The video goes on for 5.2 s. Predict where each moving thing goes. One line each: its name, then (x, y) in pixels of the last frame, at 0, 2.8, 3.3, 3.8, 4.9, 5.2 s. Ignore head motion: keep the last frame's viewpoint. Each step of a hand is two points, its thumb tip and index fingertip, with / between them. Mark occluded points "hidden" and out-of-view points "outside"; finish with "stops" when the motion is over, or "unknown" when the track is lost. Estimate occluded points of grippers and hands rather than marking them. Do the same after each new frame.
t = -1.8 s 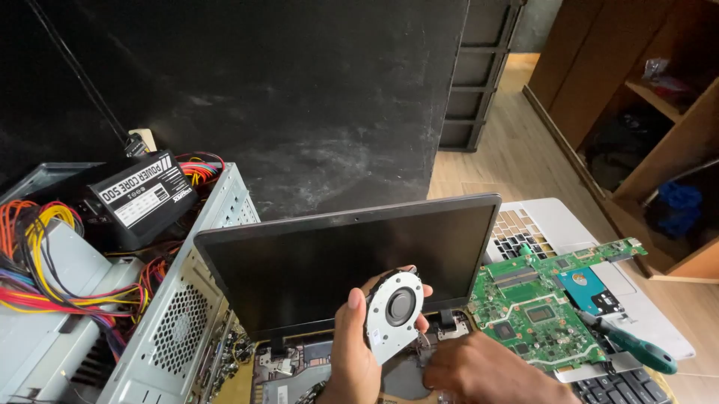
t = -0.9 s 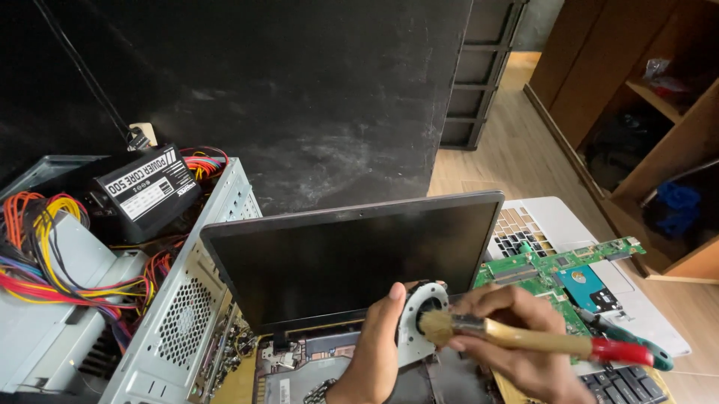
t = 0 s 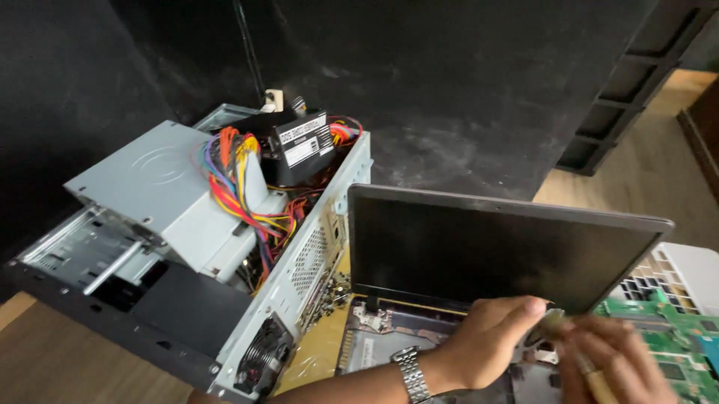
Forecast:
silver laptop cooling fan: (541, 322) (555, 341) (556, 348) (546, 336) (564, 325) (561, 318)
wooden paintbrush with red tip: (586, 368) hidden hidden (615, 363) (706, 369) (701, 366)
left hand: (537, 300)/(529, 337) (561, 400)/(566, 284) (560, 400)/(572, 293) (561, 389)/(564, 291) (584, 378)/(576, 287) (579, 366)/(571, 280)

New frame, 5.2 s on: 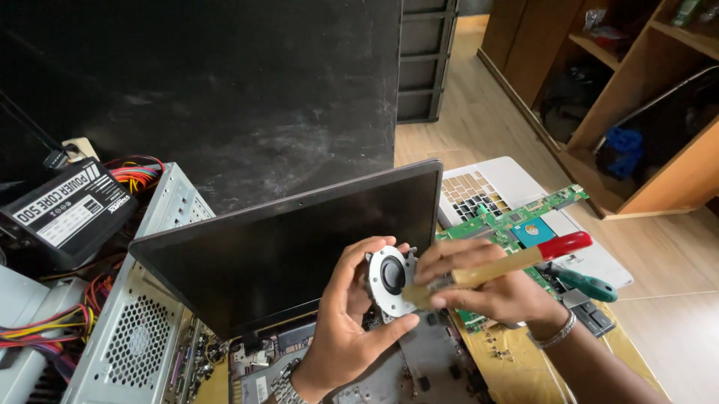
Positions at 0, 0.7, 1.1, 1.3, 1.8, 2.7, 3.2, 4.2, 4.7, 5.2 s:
silver laptop cooling fan: (390, 282) (388, 284) (386, 280) (397, 287) (390, 281) (397, 287) (389, 281) (405, 292) (415, 304) (403, 293)
wooden paintbrush with red tip: (494, 268) (488, 247) (493, 246) (499, 238) (483, 243) (478, 232) (478, 248) (491, 286) stops
left hand: (415, 316)/(387, 244) (410, 322)/(372, 256) (405, 313)/(370, 253) (416, 324)/(388, 258) (413, 319)/(376, 250) (420, 326)/(387, 256) (400, 309)/(374, 233) (436, 340)/(417, 260) (437, 339)/(422, 259) (433, 338)/(414, 253)
right hand: (429, 304)/(411, 284) (440, 269)/(429, 269) (440, 270)/(434, 268) (442, 252)/(433, 252) (437, 276)/(439, 269) (434, 259)/(437, 254) (438, 288)/(434, 268) (422, 331)/(411, 309) (411, 275)/(419, 266) (424, 324)/(409, 307)

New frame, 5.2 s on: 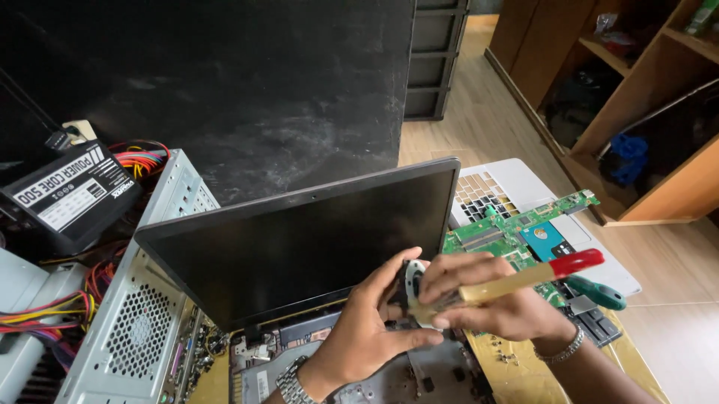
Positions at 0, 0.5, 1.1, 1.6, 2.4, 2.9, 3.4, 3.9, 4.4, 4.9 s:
silver laptop cooling fan: (413, 292) (413, 293) (406, 285) (407, 300) (397, 301) (392, 301) (391, 302) (397, 300) (393, 315) (394, 316)
wooden paintbrush with red tip: (506, 284) (509, 269) (515, 278) (472, 368) (428, 385) (451, 366) (451, 368) (432, 382) (480, 338) (478, 337)
left hand: (443, 339)/(425, 252) (438, 331)/(414, 253) (425, 321)/(401, 241) (392, 273)/(432, 274) (380, 265)/(421, 270) (381, 263)/(423, 271) (380, 265)/(422, 270) (384, 266)/(424, 272) (389, 268)/(429, 276) (392, 269)/(434, 282)
right hand: (437, 324)/(420, 306) (431, 282)/(422, 266) (434, 290)/(428, 284) (427, 370)/(394, 349) (401, 391)/(381, 357) (420, 352)/(398, 321) (425, 361)/(394, 323) (399, 364)/(392, 347) (410, 305)/(415, 289) (413, 302)/(416, 283)

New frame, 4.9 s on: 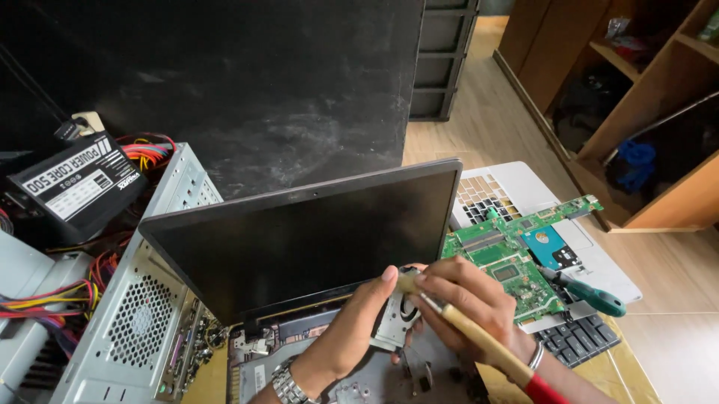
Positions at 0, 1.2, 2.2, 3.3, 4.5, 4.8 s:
silver laptop cooling fan: (395, 314) (398, 303) (399, 298) (391, 296) (357, 296) (359, 296)
wooden paintbrush with red tip: (479, 337) (502, 310) (494, 328) (471, 366) (389, 346) (391, 347)
left hand: (394, 267)/(436, 282) (387, 272)/(420, 250) (391, 270)/(418, 253) (371, 304)/(396, 245) (325, 308)/(347, 253) (328, 308)/(352, 252)
right hand: (415, 300)/(418, 281) (414, 301)/(416, 291) (401, 337)/(397, 315) (392, 357)/(399, 333) (407, 390)/(396, 363) (406, 362)/(395, 365)

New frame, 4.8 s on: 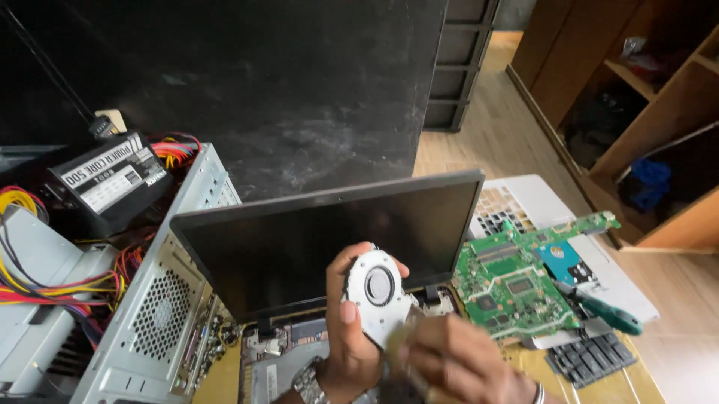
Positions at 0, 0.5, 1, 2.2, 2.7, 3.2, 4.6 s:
silver laptop cooling fan: (377, 296) (402, 302) (403, 301) (440, 341) (451, 329) (435, 322) (403, 303)
wooden paintbrush with red tip: (404, 350) (523, 285) (532, 300) (548, 277) (566, 275) (533, 294) (539, 319)
left hand: (347, 305)/(370, 253) (371, 260)/(421, 255) (378, 260)/(411, 263) (447, 333)/(465, 288) (452, 372)/(460, 281) (453, 366)/(448, 271) (368, 271)/(438, 267)
right hand: (419, 366)/(407, 368) (455, 301)/(447, 284) (450, 287)/(456, 273) (470, 262)/(469, 256) (489, 255)/(490, 250) (458, 322)/(462, 310) (452, 279)/(466, 279)

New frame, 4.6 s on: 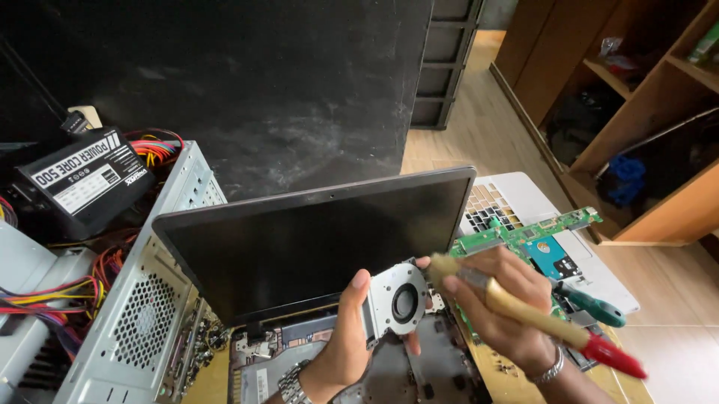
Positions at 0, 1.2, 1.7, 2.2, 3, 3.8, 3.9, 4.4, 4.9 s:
silver laptop cooling fan: (397, 302) (384, 304) (385, 298) (432, 308) (432, 321) (425, 308) (425, 307) (426, 305) (429, 310)
wooden paintbrush with red tip: (530, 314) (484, 350) (475, 352) (543, 277) (535, 300) (520, 295) (519, 294) (520, 289) (525, 292)
left hand: (361, 271)/(431, 265) (330, 277)/(426, 256) (338, 289)/(411, 247) (457, 357)/(417, 240) (454, 376)/(439, 255) (447, 366)/(428, 251) (449, 363)/(424, 251) (449, 361)/(426, 247) (449, 367)/(430, 252)
right hand: (445, 277)/(459, 277) (425, 304)/(436, 301) (416, 310)/(424, 302) (478, 274)/(463, 265) (448, 324)/(442, 315) (432, 282)/(442, 271) (431, 289)/(434, 285) (431, 279)/(440, 273) (432, 284)/(442, 281)

